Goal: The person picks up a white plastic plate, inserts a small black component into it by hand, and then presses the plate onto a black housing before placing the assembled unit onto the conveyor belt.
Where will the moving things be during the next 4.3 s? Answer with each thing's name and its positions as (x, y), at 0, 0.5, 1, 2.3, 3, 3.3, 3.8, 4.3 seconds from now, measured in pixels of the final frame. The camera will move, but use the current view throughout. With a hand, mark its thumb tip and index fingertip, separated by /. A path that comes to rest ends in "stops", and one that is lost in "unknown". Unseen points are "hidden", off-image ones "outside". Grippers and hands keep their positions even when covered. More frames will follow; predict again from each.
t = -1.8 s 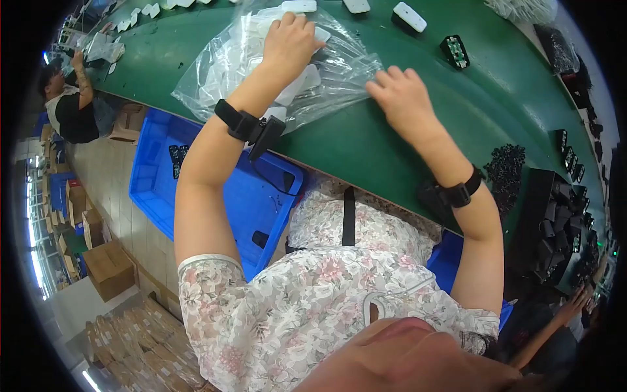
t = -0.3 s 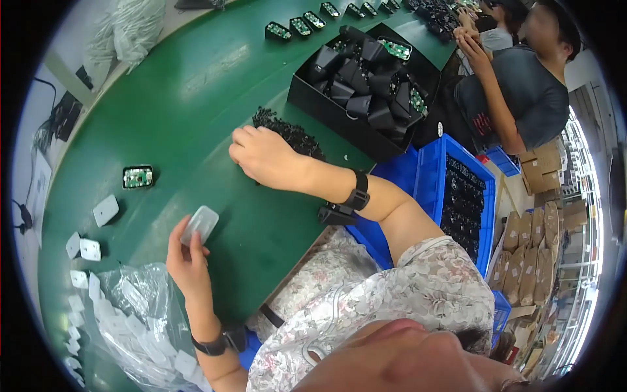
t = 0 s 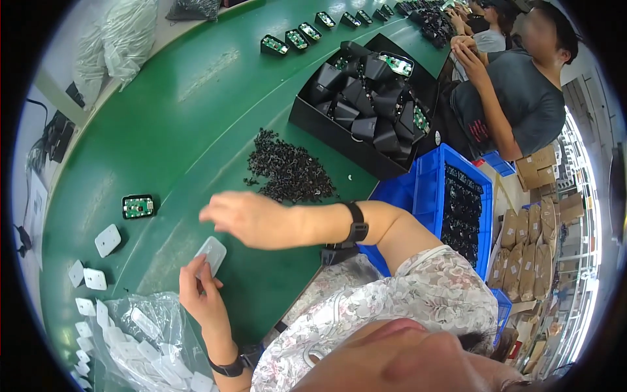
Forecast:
white plastic plate: (211, 255) (207, 269) (205, 269) (201, 264) (185, 270) (193, 269) (206, 268) hidden
black housing with circuit board: (138, 206) (138, 206) (138, 206) (138, 206) (129, 216) (154, 201) (208, 225) (202, 269)
small black component: hidden hidden hidden (209, 252) (186, 255) (196, 252) (214, 245) hidden
left hand: (204, 265)/(201, 256) (200, 266)/(200, 263) (205, 267)/(202, 259) (207, 259)/(205, 256) (172, 254)/(169, 248) (197, 251)/(174, 251) (208, 257)/(188, 236) (196, 278)/(194, 249)
right hand: (220, 228)/(212, 221) (202, 266)/(203, 265) (212, 259)/(211, 254) (214, 252)/(209, 238) (135, 232)/(120, 193) (158, 206)/(147, 181) (228, 206)/(209, 195) (226, 246)/(204, 244)

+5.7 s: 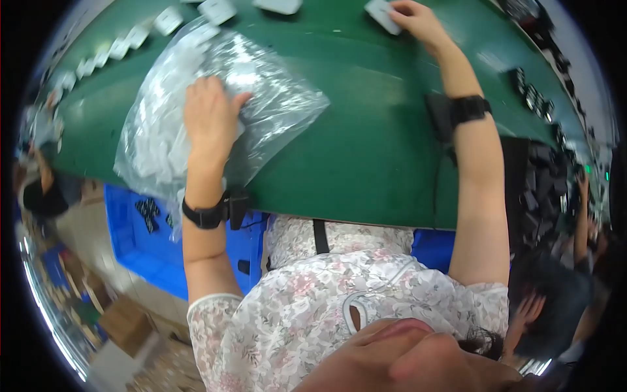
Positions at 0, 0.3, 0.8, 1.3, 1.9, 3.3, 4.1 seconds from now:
white plastic plate: (384, 15) (350, 8) stops
white plastic plate: hidden (242, 72) (370, 88) (386, 110) (389, 103) (394, 100) (401, 115)
black housing with circuit board: (382, 21) (348, 15) stops
small black component: hidden hidden hidden hidden (407, 102) (390, 107) (398, 119)
left hand: (243, 94)/(219, 86) (232, 83)/(223, 75) (352, 88)/(359, 69) (374, 107)/(382, 102) (376, 102)/(388, 95) (385, 114)/(385, 107) (390, 119)/(389, 116)
right hand: (386, 9)/(386, 9) (418, 5)/(420, 3) (452, 107)/(457, 104) (457, 103)/(459, 101) (415, 102)/(406, 95) (398, 115)/(403, 116) (399, 123)/(409, 113)

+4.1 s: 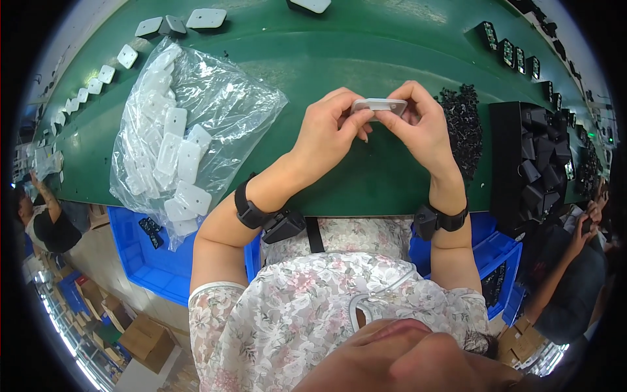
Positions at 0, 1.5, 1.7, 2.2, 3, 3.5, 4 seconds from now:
white plastic plate: (379, 106) (360, 109) (362, 105) (366, 94) (375, 73) (405, 18) (389, 11)
black housing with circuit board: (487, 36) (386, 94) (362, 103) (364, 103) (368, 67) (402, 22) (382, 16)
left hand: (367, 112)/(368, 108) (341, 104)/(361, 72) (320, 104)/(355, 79) (329, 120)/(357, 93) (376, 95)/(366, 82) (186, 129)/(174, 131) (179, 118)/(169, 121)
right hand: (378, 114)/(388, 102) (397, 105)/(402, 78) (373, 109)/(376, 85) (371, 116)/(371, 89) (389, 63)/(392, 38) (408, 2)/outside (429, 8)/(425, 2)

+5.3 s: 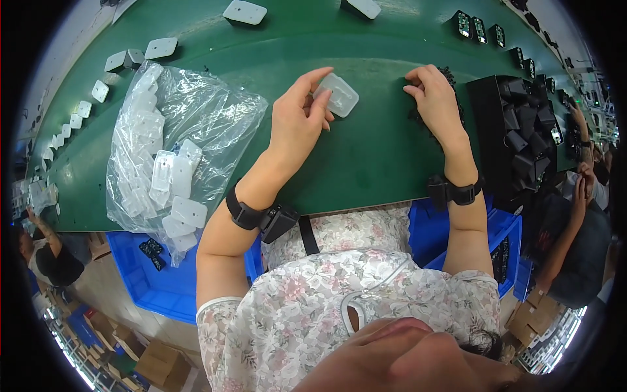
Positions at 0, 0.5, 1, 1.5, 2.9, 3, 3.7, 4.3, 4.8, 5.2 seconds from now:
white plastic plate: (338, 95) (340, 95) (349, 100) (345, 94) (352, 99) (352, 98) (311, 112) (348, 98) (349, 95) (350, 92)
black housing with circuit board: (461, 24) (461, 24) (461, 24) (461, 24) (461, 24) (461, 24) (460, 23) (385, 78) (340, 100) (341, 101)
small black component: hidden (382, 82) (353, 91) (345, 92) hidden hidden (312, 101) (349, 97) hidden hidden
left hand: (327, 92)/(332, 73) (330, 95)/(340, 86) (340, 101)/(346, 89) (337, 100)/(337, 92) (341, 104)/(341, 101) (340, 102)/(341, 99) (305, 86)/(299, 80) (330, 110)/(341, 76) (306, 108)/(333, 83) (313, 117)/(334, 88)
right hand: (411, 82)/(415, 79) (392, 71)/(389, 75) (354, 90)/(361, 79) (353, 98)/(353, 92) (349, 108)/(363, 103) (351, 107)/(364, 101) (442, 23)/(460, 19) (393, 92)/(393, 67) (358, 109)/(347, 86) (360, 111)/(347, 90)

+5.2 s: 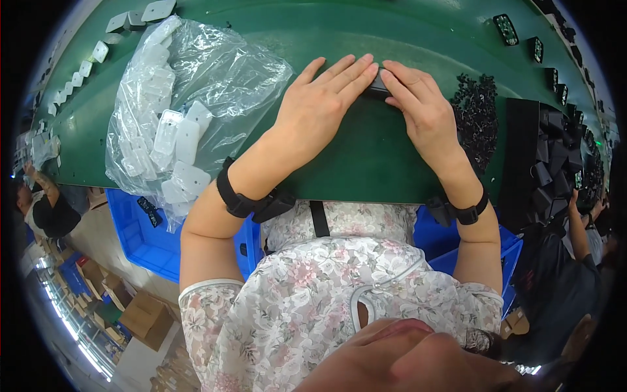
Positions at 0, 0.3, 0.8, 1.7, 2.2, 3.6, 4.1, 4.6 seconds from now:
white plastic plate: (387, 76) (388, 74) (405, 50) (444, 8) outside stops
white plastic plate: hidden hidden hidden hidden (232, 74) (386, 81) (392, 76) (396, 84)
black housing with circuit board: (379, 84) (389, 63) (394, 45) (438, 13) (419, 1) stops
left hand: (344, 95)/(373, 68) (375, 77)/(372, 51) (385, 89)/(369, 72) (158, 135)/(155, 107) (222, 75)/(220, 45) (375, 85)/(377, 60) (381, 88)/(380, 81) (381, 82)/(377, 81)
right hand: (396, 98)/(387, 74) (402, 70)/(398, 45) (411, 44)/(411, 18) (459, 7)/(468, 5) (467, 108)/(477, 107) (396, 89)/(397, 82) (393, 84)/(398, 85) (401, 89)/(417, 73)

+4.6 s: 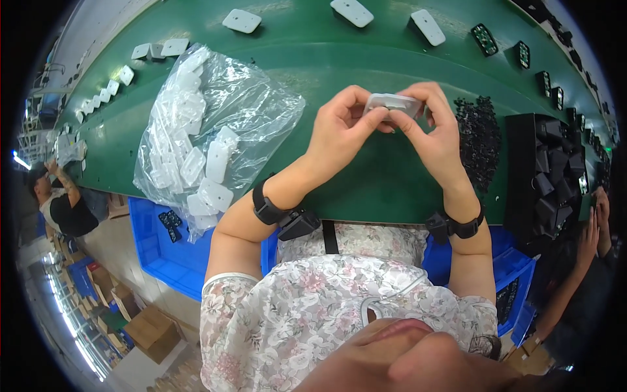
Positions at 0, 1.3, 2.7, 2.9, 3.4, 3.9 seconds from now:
white plastic plate: (394, 106) (400, 104) (360, 112) (363, 108) (380, 107) hidden
black housing with circuit board: (484, 39) (484, 39) (484, 45) (462, 44) (428, 112) (375, 107)
small black component: (390, 109) hidden (361, 104) (361, 101) (379, 105) hidden
left hand: (380, 105)/(378, 105) (389, 106)/(384, 105) (353, 87)/(352, 82) (371, 107)/(355, 85) (367, 114)/(382, 88) (337, 116)/(367, 93)
right hand: (399, 110)/(412, 93) (402, 108)/(413, 85) (472, 33)/(486, 29) (468, 43)/(474, 29) (426, 120)/(435, 101) (387, 113)/(381, 90)

